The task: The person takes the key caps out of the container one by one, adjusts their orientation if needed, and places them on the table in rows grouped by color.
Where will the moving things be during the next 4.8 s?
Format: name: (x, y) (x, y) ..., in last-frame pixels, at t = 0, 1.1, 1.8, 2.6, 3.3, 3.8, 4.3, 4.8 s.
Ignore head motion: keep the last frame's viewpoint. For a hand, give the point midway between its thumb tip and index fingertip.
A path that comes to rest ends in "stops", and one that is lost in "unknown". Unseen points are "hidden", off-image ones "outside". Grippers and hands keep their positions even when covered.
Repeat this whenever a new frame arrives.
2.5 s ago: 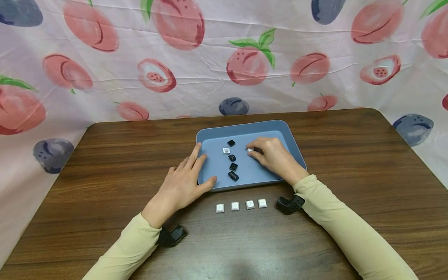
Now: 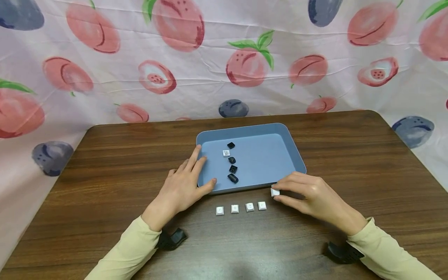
white keycap: (226, 153) (226, 153) (226, 153) (227, 150) (241, 154) (252, 159) (256, 159) (258, 162)
right hand: (266, 193) (262, 196) (238, 165) (228, 149) (240, 155) (244, 160) (248, 160) (248, 163)

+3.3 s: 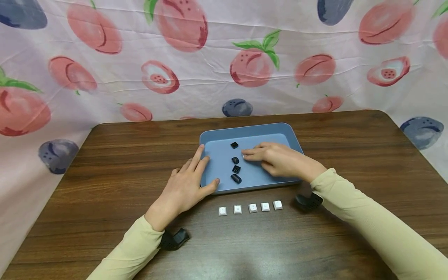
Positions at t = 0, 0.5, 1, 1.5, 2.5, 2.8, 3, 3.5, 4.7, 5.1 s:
white keycap: (244, 156) (256, 162) (260, 162) (261, 166) (261, 163) (262, 164) (261, 163) (262, 163) (283, 175) (293, 190)
right hand: (243, 159) (248, 163) (251, 163) (251, 166) (251, 163) (252, 164) (253, 164) (253, 163) (275, 177) (285, 193)

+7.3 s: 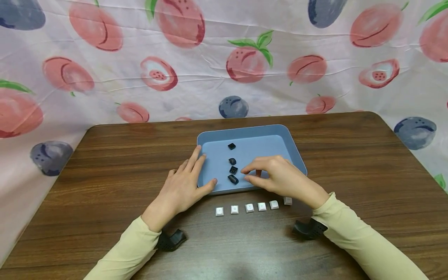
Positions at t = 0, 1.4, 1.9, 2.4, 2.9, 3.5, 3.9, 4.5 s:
right hand: (235, 177) (222, 182) (222, 180) (224, 179) (226, 172) (230, 171) (230, 173) (222, 181)

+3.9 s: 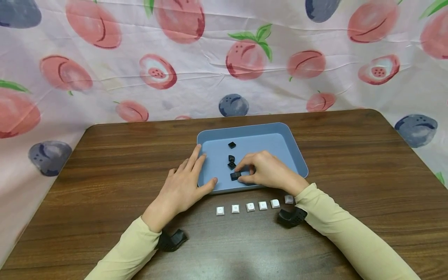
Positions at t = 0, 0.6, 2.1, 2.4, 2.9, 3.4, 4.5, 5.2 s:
wide black keycap: (235, 176) (227, 182) (218, 227) stops
right hand: (229, 176) (221, 185) (212, 221) (218, 194) (223, 170) (222, 165) (224, 168) (224, 164)

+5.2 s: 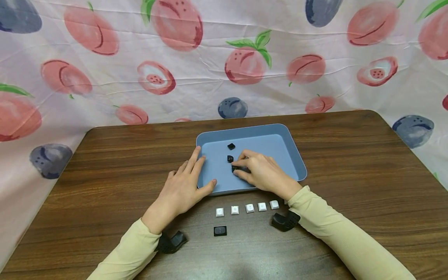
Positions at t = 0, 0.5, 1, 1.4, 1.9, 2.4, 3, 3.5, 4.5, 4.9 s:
small black keycap: (235, 169) (235, 170) (234, 171) (234, 169) (230, 181) (231, 203) (236, 222) (236, 227) (232, 224) (232, 224)
right hand: (225, 168) (224, 169) (225, 171) (224, 169) (221, 182) (222, 204) (226, 224) (226, 228) (228, 175) (224, 166)

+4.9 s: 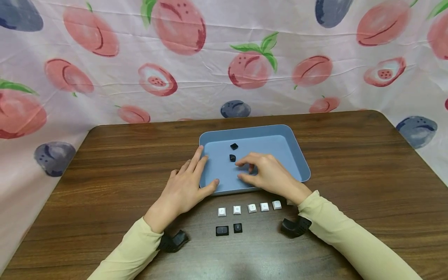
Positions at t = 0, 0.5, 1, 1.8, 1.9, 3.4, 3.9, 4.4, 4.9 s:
small black keycap: (232, 158) (232, 158) (233, 165) (236, 172) (236, 172) (252, 204) (251, 226) stops
right hand: (229, 171) (225, 162) (224, 167) (226, 172) (227, 172) (243, 207) (241, 230) (242, 234) (239, 231)

